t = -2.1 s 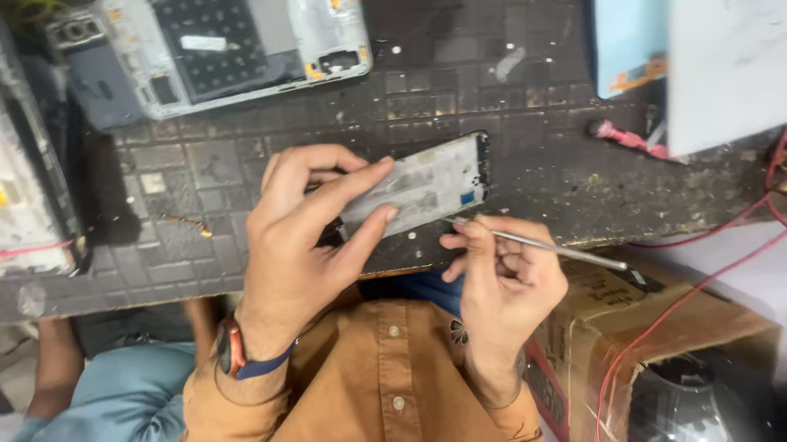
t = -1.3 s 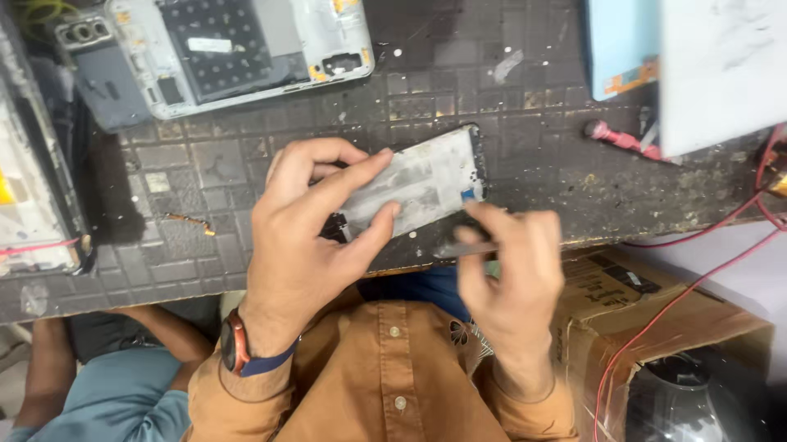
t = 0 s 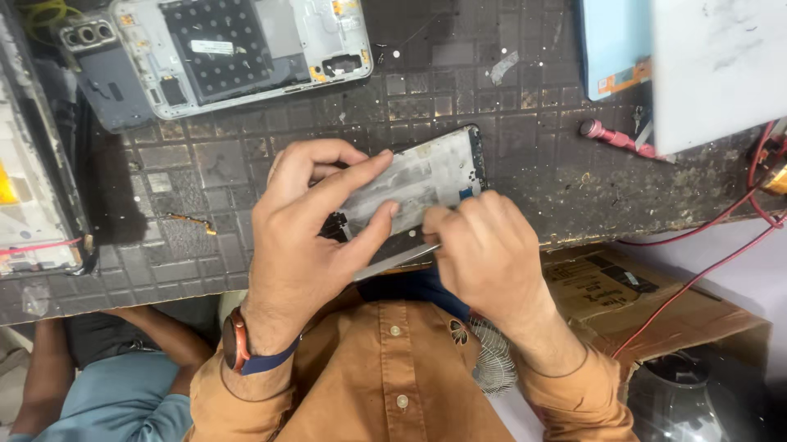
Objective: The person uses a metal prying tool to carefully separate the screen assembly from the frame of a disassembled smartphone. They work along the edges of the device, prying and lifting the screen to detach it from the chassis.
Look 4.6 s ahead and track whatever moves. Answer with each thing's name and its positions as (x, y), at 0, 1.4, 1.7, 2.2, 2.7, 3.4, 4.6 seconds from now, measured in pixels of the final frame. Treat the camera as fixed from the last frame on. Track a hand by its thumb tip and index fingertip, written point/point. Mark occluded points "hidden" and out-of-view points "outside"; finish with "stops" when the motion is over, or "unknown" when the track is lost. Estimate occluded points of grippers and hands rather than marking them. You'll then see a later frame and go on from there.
metal tweezers (prying tool): (424, 249) (544, 269) (556, 229) (596, 209) (590, 215) (597, 208) (504, 224)
left hand: (388, 206)/(383, 154) (408, 236)/(391, 157) (406, 232)/(390, 156) (408, 230)/(389, 157) (407, 232)/(389, 158) (404, 234)/(388, 163) (400, 255)/(400, 250)
right hand: (445, 229)/(437, 220) (512, 218)/(526, 225) (528, 205)/(535, 205) (539, 196)/(550, 195) (531, 190)/(536, 189) (535, 196)/(541, 194) (451, 232)/(451, 225)

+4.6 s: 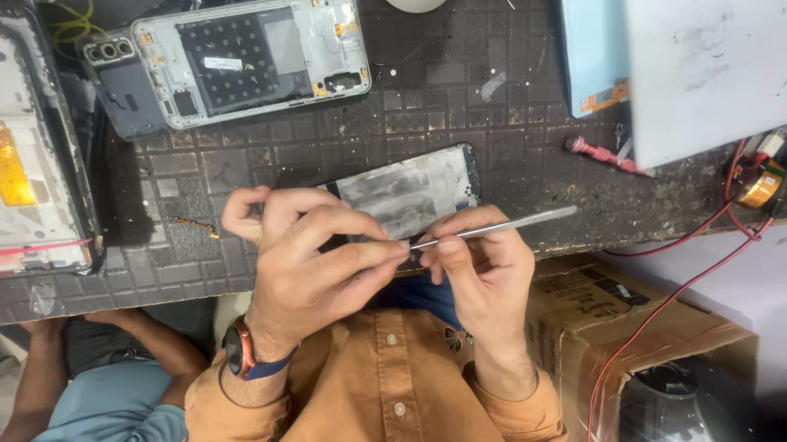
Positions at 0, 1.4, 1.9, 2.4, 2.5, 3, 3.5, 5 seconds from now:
black phone chassis with silver plate: (391, 198) (401, 203) (397, 207) (394, 207) (393, 207) (394, 209) (391, 211) (398, 228)
metal tweezers (prying tool): (494, 228) (550, 245) (498, 204) (542, 182) (581, 195) (505, 198) (474, 179) (525, 162)
left hand: (396, 256)/(396, 251) (419, 246)/(382, 171) (411, 245)/(386, 177) (405, 242)/(382, 171) (406, 243)/(382, 172) (406, 244)/(380, 173) (406, 246)/(377, 175) (408, 262)/(386, 192)
right hand: (444, 236)/(445, 230) (536, 231)/(538, 225) (484, 204)/(494, 195) (546, 195)/(542, 193) (561, 189)/(552, 196) (479, 197)/(496, 190) (481, 195)/(490, 199) (504, 165)/(491, 152)

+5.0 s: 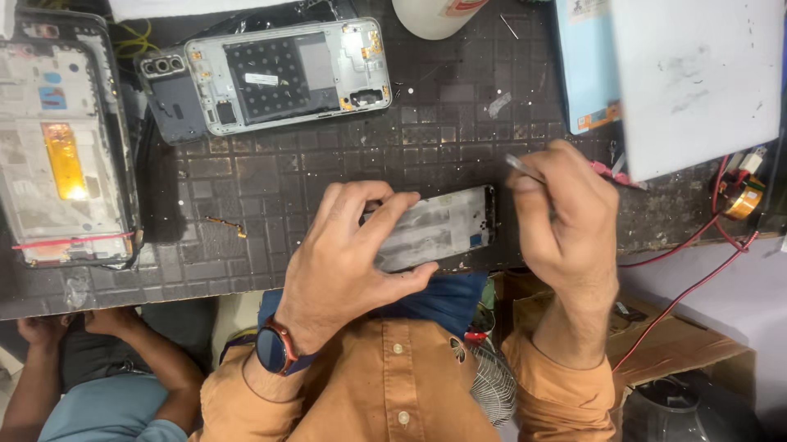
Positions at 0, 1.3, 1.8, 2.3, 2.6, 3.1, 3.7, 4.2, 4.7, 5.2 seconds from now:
black phone chassis with silver plate: (419, 232) (419, 239) (425, 235) (428, 237) (422, 239) (432, 221) (424, 227) (420, 234) (421, 240) (422, 234)
metal tweezers (prying tool): (534, 174) (433, 210) (436, 198) (405, 211) (400, 217) (469, 142) (417, 191) (415, 206) (397, 212) (409, 190)
left hand: (427, 264)/(410, 198) (428, 268)/(401, 184) (431, 271)/(391, 195) (433, 271)/(400, 197) (431, 268)/(404, 201) (425, 264)/(399, 207) (424, 261)/(393, 214) (423, 261)/(388, 216) (427, 266)/(386, 229) (427, 262)/(386, 231)
right hand: (515, 177)/(504, 165) (439, 214)/(428, 189) (442, 207)/(440, 176) (438, 208)/(443, 201) (441, 211)/(431, 193) (472, 158)/(482, 149) (444, 193)/(447, 179) (431, 207)/(428, 188) (438, 208)/(440, 200) (430, 201)/(442, 184)

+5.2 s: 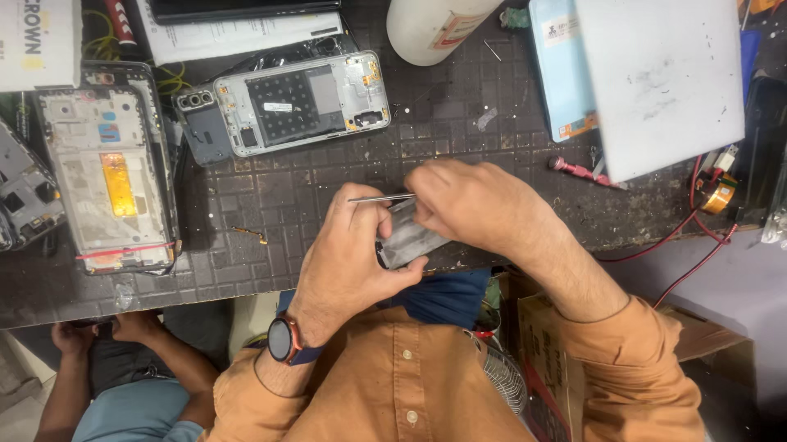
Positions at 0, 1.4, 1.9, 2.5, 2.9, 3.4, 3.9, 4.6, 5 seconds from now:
black phone chassis with silver plate: (414, 233) (413, 250) (397, 251) (382, 225) stops
metal tweezers (prying tool): (402, 196) (442, 197) (429, 187) (520, 239) (509, 265) (505, 232) stops
left hand: (420, 259)/(382, 231) (439, 317)/(383, 164) (452, 272)/(433, 200) (428, 251)/(399, 189) (424, 244)/(399, 184) stops
right hand: (422, 205)/(431, 190) (429, 211)/(429, 207) (445, 198)/(424, 192) (484, 234)/(498, 226) (471, 246)/(485, 239) (473, 234)/(479, 226) (470, 232)/(476, 225) (471, 229)/(479, 221) (471, 226)/(478, 221)

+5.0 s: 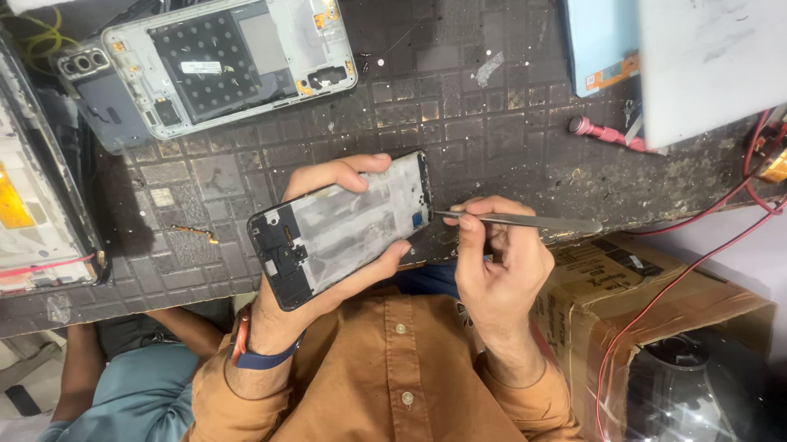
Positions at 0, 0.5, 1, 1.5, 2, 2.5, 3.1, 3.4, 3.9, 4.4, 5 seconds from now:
metal tweezers (prying tool): (516, 220) (514, 224) (511, 219) (502, 222) (512, 196) (505, 159) (497, 158) (495, 144) (493, 156) (489, 164) (489, 168)
right hand: (468, 212)/(477, 206) (467, 212)/(477, 207) (461, 206)/(471, 201) (456, 204)/(466, 200) (461, 199)/(468, 197) (461, 157)/(466, 150) (449, 158)/(457, 154) (448, 149)/(451, 146) (447, 157)/(451, 160) (447, 167)/(453, 162) (448, 173)/(454, 168)

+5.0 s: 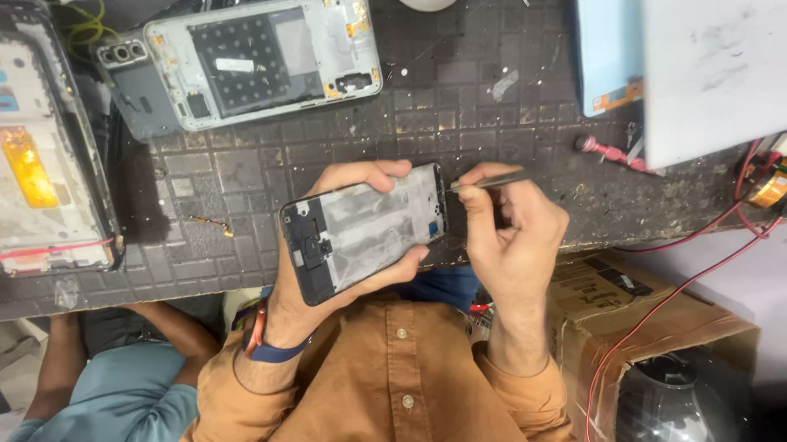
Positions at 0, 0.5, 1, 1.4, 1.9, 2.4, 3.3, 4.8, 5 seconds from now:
black phone chassis with silver plate: (363, 231) (363, 232) (361, 229) (365, 236) (363, 239) (352, 220) (366, 195) (361, 195) (358, 194)
metal tweezers (prying tool): (507, 178) (505, 182) (510, 186) (492, 176) (437, 158) (552, 162) (516, 265) (522, 294) (498, 300)
left hand: (425, 255)/(390, 187) (423, 255)/(391, 186) (423, 252)/(387, 185) (425, 252)/(390, 199) (423, 255)/(388, 196) (398, 246)/(368, 150) (379, 186)/(378, 202) (378, 190)/(376, 196) (377, 192)/(373, 189)
right hand: (468, 181)/(473, 177) (465, 180)/(470, 173) (463, 189)/(471, 187) (483, 183)/(485, 172) (451, 179)/(456, 172) (552, 188)/(517, 198) (465, 252)/(474, 247) (487, 271)/(494, 263) (469, 265)/(492, 276)

